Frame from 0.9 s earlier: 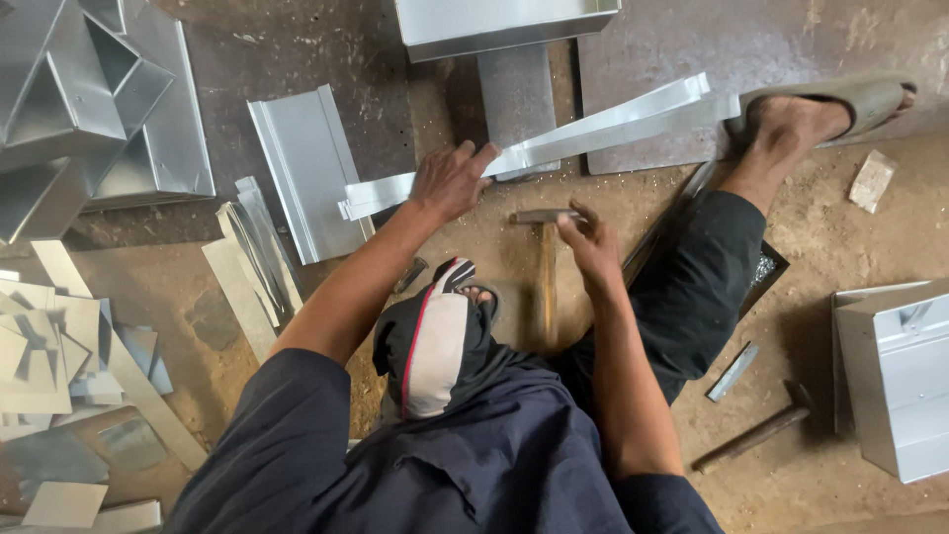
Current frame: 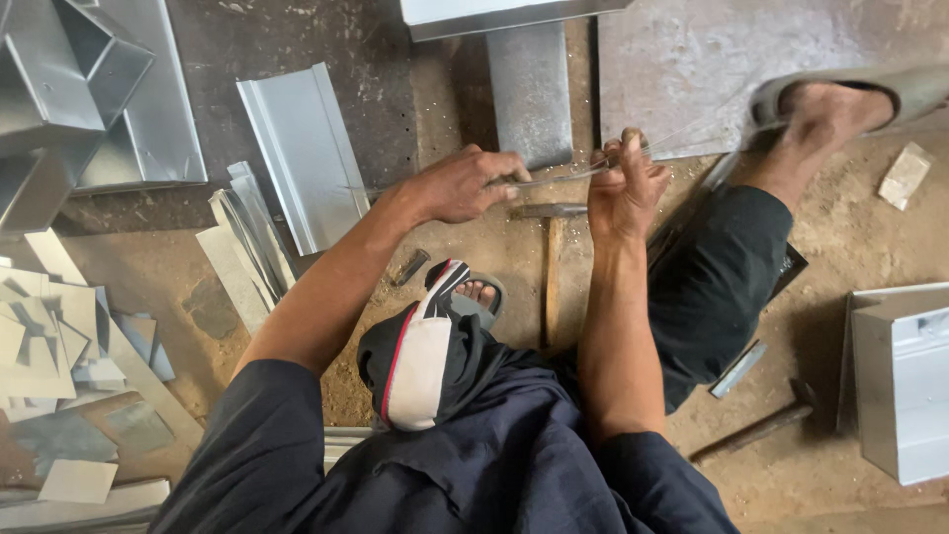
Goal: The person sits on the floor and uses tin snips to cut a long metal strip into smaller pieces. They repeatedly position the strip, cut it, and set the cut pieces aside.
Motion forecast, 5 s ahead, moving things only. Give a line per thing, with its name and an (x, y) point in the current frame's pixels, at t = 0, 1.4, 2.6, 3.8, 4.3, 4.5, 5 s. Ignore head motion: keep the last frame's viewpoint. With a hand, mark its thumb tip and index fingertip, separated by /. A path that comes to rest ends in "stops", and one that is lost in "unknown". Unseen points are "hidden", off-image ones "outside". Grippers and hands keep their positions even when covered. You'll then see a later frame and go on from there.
long thin metal strips: (564, 175) outside (691, 101) (534, 124) (556, 95) (581, 62) (565, 75)
long dark tin snips: (685, 212) (685, 212) (685, 212) (658, 224) (644, 207) (576, 181) (543, 196)
left hand: (516, 197)/(524, 186) (598, 122)/(595, 93) (541, 153)/(543, 123) (497, 147)/(486, 130) (534, 119)/(527, 92) (553, 86)/(549, 54) (538, 99)/(532, 72)
right hand: (626, 137)/(629, 133) outside/(639, 11) (670, 88)/(637, 91) (624, 232)/(623, 239) (582, 246)/(565, 268) (554, 248)/(551, 236) (533, 247)/(528, 229)

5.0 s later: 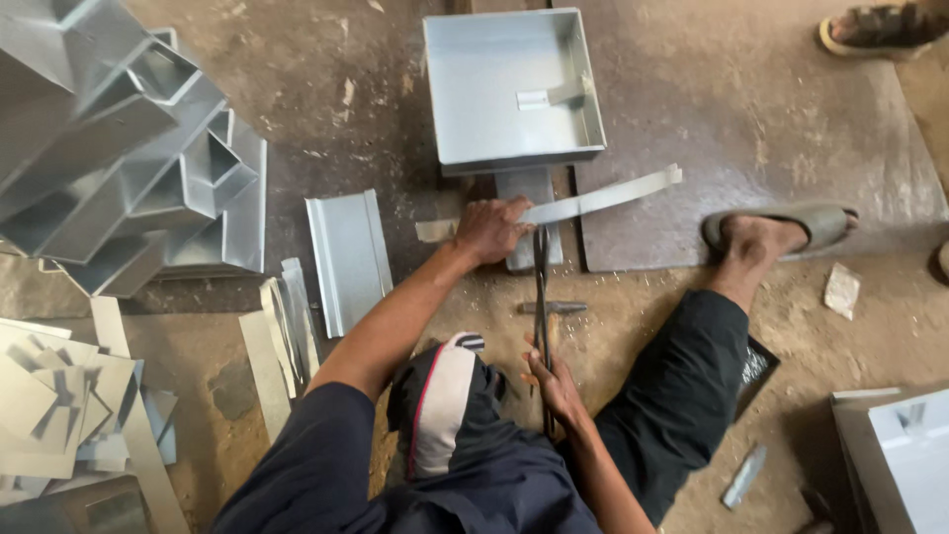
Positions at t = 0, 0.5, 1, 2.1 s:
long thin metal strips: (555, 211) (540, 240) (532, 245) (541, 257)
long dark tin snips: (541, 301) (526, 295) stops
left hand: (535, 226)/(530, 208) (513, 257)/(515, 236) (502, 263)/(502, 245) (503, 275)/(505, 260)
right hand: (533, 348)/(529, 335) (525, 346)/(520, 332) (520, 354)/(515, 358) (516, 351)/(515, 368)

